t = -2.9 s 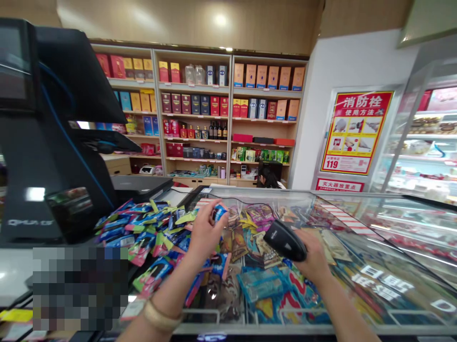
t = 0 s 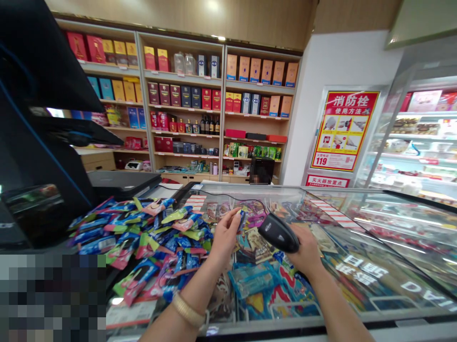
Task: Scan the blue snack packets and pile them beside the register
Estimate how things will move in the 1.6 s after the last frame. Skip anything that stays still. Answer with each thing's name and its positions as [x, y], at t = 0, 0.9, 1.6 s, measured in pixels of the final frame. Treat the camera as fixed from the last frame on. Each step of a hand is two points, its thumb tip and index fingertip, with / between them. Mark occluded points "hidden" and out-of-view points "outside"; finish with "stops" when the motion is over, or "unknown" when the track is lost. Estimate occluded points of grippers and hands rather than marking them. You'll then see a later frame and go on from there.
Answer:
black handheld barcode scanner: [278, 233] [288, 229] [300, 219]
left hand: [241, 213]/[241, 210] [202, 210]/[203, 194] [294, 277]/[292, 250]
right hand: [285, 241]/[279, 232] [288, 239]/[289, 230] [299, 228]/[302, 229]

